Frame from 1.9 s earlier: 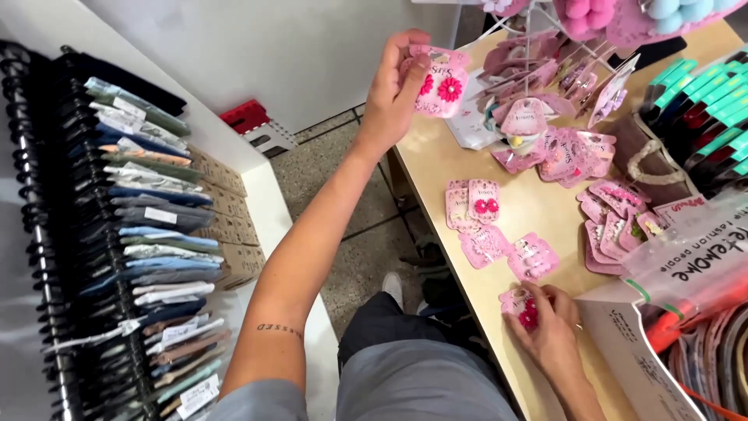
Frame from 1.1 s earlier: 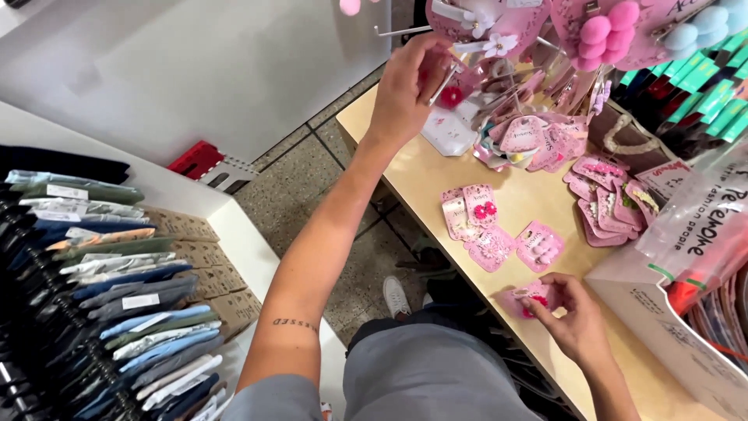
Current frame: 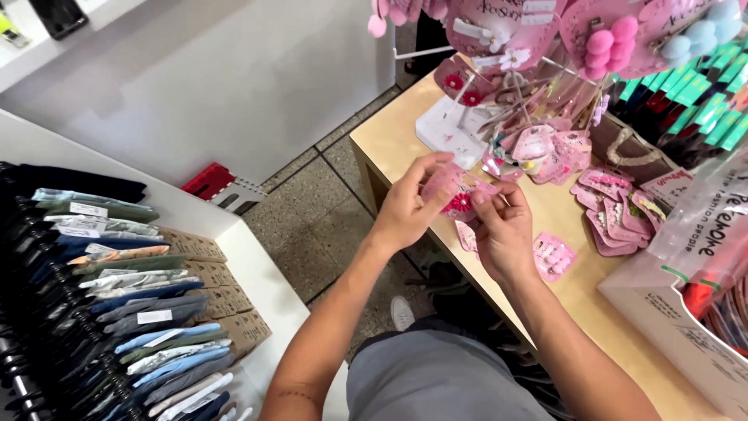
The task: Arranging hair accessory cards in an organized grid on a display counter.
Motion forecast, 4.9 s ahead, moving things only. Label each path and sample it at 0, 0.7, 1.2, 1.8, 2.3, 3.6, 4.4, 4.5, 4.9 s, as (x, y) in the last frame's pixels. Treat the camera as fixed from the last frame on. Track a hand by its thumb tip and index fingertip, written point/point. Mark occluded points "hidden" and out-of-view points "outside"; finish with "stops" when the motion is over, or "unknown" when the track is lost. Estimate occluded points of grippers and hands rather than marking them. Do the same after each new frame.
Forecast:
pink card with two red flower clips: (460, 194) (436, 125) (443, 121) (443, 121) (443, 121) hidden hidden hidden hidden
pink card with pale pink clips: (550, 255) (550, 255) (545, 253) (558, 257) (456, 167) (457, 105) (457, 105) (457, 105) hidden
pink card with small pink clips: (502, 258) (502, 258) (502, 258) (502, 252) (499, 253) (498, 258) (456, 206) (438, 173) (432, 127)
left hand: (455, 190)/(451, 153) (431, 121)/(428, 89) (445, 205)/(435, 186) (493, 259)/(491, 236) (442, 154)/(439, 137) (457, 198)/(442, 179) (442, 193)/(448, 187) (419, 157)/(430, 142) (425, 98)/(429, 83)
right hand: (478, 196)/(489, 191) (504, 275)/(506, 267) (537, 270)/(565, 246) (546, 266)/(576, 255) (481, 260)/(521, 229) (487, 274)/(516, 248) (492, 275)/(524, 248) (504, 276)/(527, 257) (503, 278)/(513, 270)

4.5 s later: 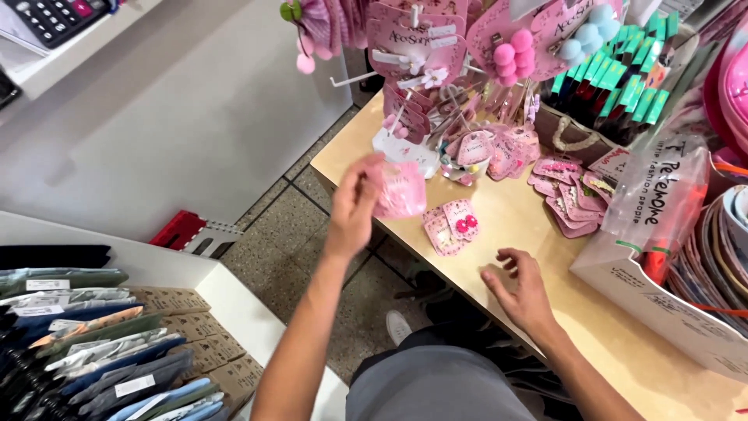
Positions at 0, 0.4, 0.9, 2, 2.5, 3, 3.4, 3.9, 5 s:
pink card with small pink clips: (397, 189) (385, 146) (400, 134) hidden hidden hidden hidden hidden hidden
floral card with round magenta clips: (463, 220) (463, 220) (463, 220) (402, 211) (402, 191) stops
floral card with cream clips: (441, 234) (441, 234) (441, 234) (441, 234) (445, 229) (470, 232) (478, 226) (375, 147) (405, 131)
floral card with magenta flower clips: hidden hidden hidden (447, 205) (447, 205) (447, 205) (449, 208) (451, 212) (461, 220)
left hand: (376, 177)/(385, 161) (373, 120)/(374, 105) (381, 154)/(365, 149) (400, 198)/(391, 182) (401, 186)/(394, 163) (443, 230)/(441, 203) (463, 217)/(466, 211) (365, 129)/(372, 119) (406, 213)/(406, 184)
right hand: (482, 275)/(501, 253) (483, 276)/(491, 267) (482, 264)/(493, 247) (459, 248)/(477, 218) (439, 233)/(459, 221) (464, 234)/(481, 222) (497, 224)/(489, 229) (443, 225)/(466, 203) (451, 239)/(479, 211)

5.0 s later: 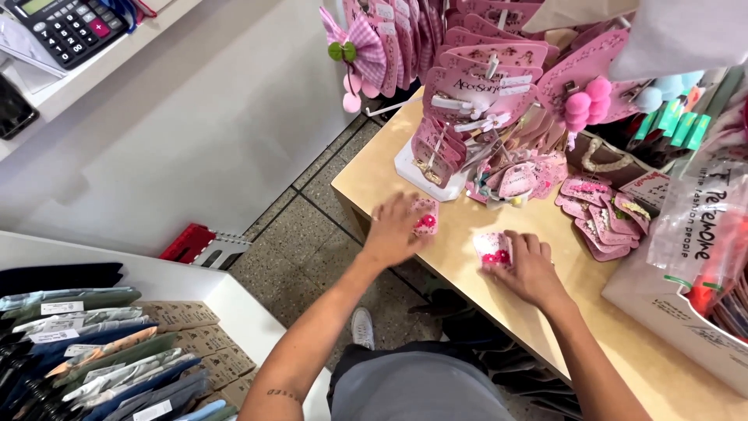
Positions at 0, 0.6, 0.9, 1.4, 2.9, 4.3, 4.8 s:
floral card with round magenta clips: (424, 216) (415, 218) (413, 179) (416, 178) hidden hidden hidden
floral card with magenta flower clips: (493, 249) (496, 274) (502, 268) (481, 261) (426, 176) (551, 141) (551, 141)
white rotating accessory display stand: (491, 105) (491, 105) (491, 105) (491, 105) (491, 105) (475, 99) (487, 96)
pile of pink hair clip cards: (547, 173) (547, 173) (547, 173) (547, 173) (547, 173) (535, 178) (508, 258)
left hand: (432, 239)/(431, 209) (418, 227)/(416, 216) (417, 192)/(435, 185) (418, 211)/(437, 184) (410, 172)/(419, 147) (379, 140)/(380, 129) (444, 200)/(448, 175)
right hand: (480, 266)/(507, 235) (493, 298)/(510, 279) (497, 292)/(513, 274) (480, 298)/(499, 269) (437, 263)/(455, 234) (496, 196)/(504, 176) (457, 274)/(485, 235)

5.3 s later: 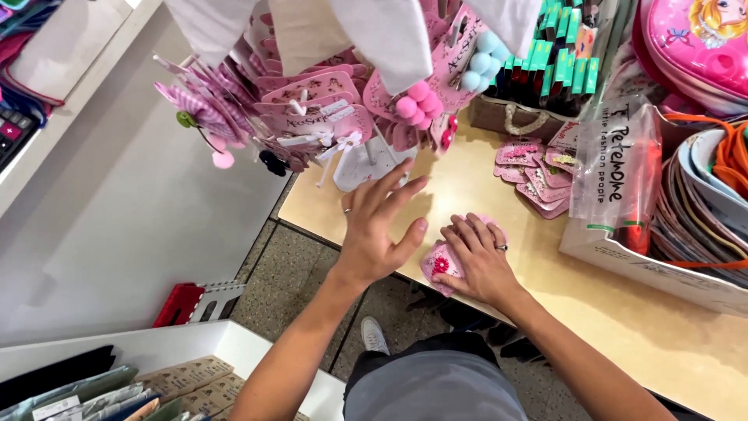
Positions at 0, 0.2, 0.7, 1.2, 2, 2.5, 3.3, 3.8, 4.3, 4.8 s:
pile of pink hair clip cards: (460, 253) (464, 247) (478, 235) (483, 231) (450, 242) stops
pink card with red flower clip: (441, 264) (444, 259) (450, 254) (444, 255) (413, 201) (407, 188) (395, 169) (395, 169) hidden hidden
pink card with pale green bows: hidden hidden hidden hidden (442, 257) (442, 257) (452, 262) (446, 193) (406, 179) (373, 146)
left hand: (427, 219)/(428, 180) (451, 207)/(450, 163) (453, 258)/(431, 226) (447, 260)/(427, 248) (414, 212)/(399, 187) (408, 194)/(387, 171) (449, 276)/(438, 249) (409, 218)/(397, 180) (395, 192)/(386, 168) (365, 150)/(355, 140)
right hand: (431, 279)/(443, 231) (435, 276)/(449, 228) (459, 276)/(470, 225) (479, 280)/(484, 239) (438, 177)/(435, 171) (466, 311)/(462, 304) (457, 281)/(460, 254) (466, 202)/(469, 197) (421, 199)/(428, 179) (479, 241)/(483, 229)

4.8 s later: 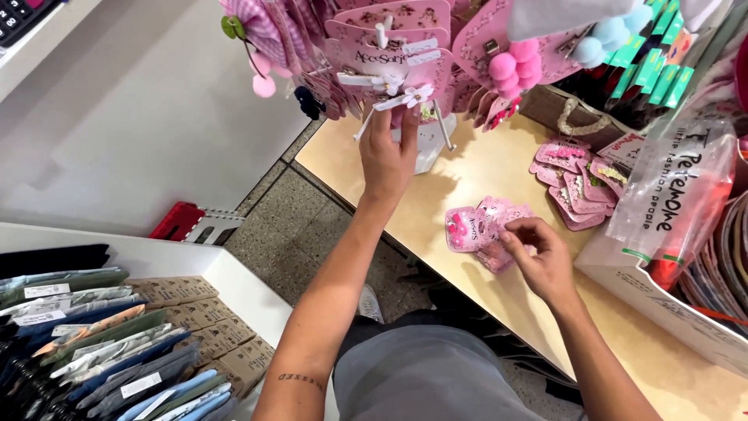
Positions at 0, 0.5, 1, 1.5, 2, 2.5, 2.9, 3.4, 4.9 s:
pink card with hot pink clips: (465, 228) (465, 228) (465, 228) (455, 195) (442, 164) (430, 120) (430, 120) (430, 120) hidden
pink card with peach clips: hidden hidden hidden (488, 250) (488, 250) (488, 250) (492, 247) (475, 204) (430, 127)
left hand: (413, 110)/(406, 97) (438, 184)/(430, 165) (470, 252)/(463, 200) (473, 227)/(425, 163) (457, 181)/(431, 141) (442, 168)/(406, 132) (478, 254)/(473, 225) (447, 196)/(443, 186) (484, 249)/(484, 236)
right hand: (502, 235)/(508, 224) (493, 259)/(508, 230) (481, 254)/(490, 233) (486, 192)/(479, 197) (467, 161)/(482, 133) (520, 227)/(525, 219) (509, 255)/(519, 246) (525, 245)/(527, 226) (507, 252)/(524, 246)

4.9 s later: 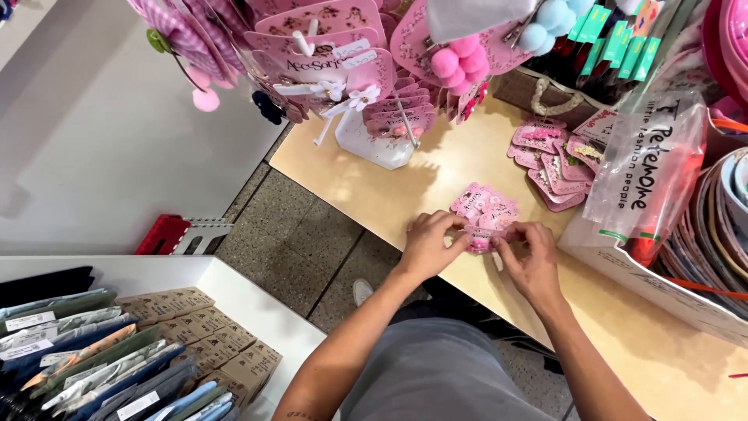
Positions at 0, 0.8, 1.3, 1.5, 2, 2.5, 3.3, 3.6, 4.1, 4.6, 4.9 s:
pink card with bright pink bows: (480, 237) (408, 166) (403, 133) (403, 133) (403, 133) (403, 133) (403, 133) (403, 133) hidden hidden hidden
pink card with peach bows: hidden (498, 218) (500, 218) (493, 224) (467, 235) (462, 222) (459, 257) (460, 260) (421, 172) (400, 146) (399, 155)
left hand: (468, 239)/(467, 225) (399, 167)/(389, 144) (373, 154)/(348, 133) (387, 187)/(370, 185) (468, 244)/(466, 227) (440, 219)/(445, 215) (442, 245)/(452, 241) (443, 245)/(453, 241) (408, 185)/(390, 149) (386, 168)/(363, 140) (453, 208)/(431, 174)
right hand: (491, 239)/(507, 232) (500, 228)/(509, 213) (494, 234)/(519, 208) (488, 239)/(509, 220) (466, 252)/(485, 235) (507, 228)/(498, 215) (488, 247)/(471, 248) (480, 252)/(462, 249) (470, 255)/(465, 255) (493, 267)/(494, 259) (525, 253)/(528, 237)

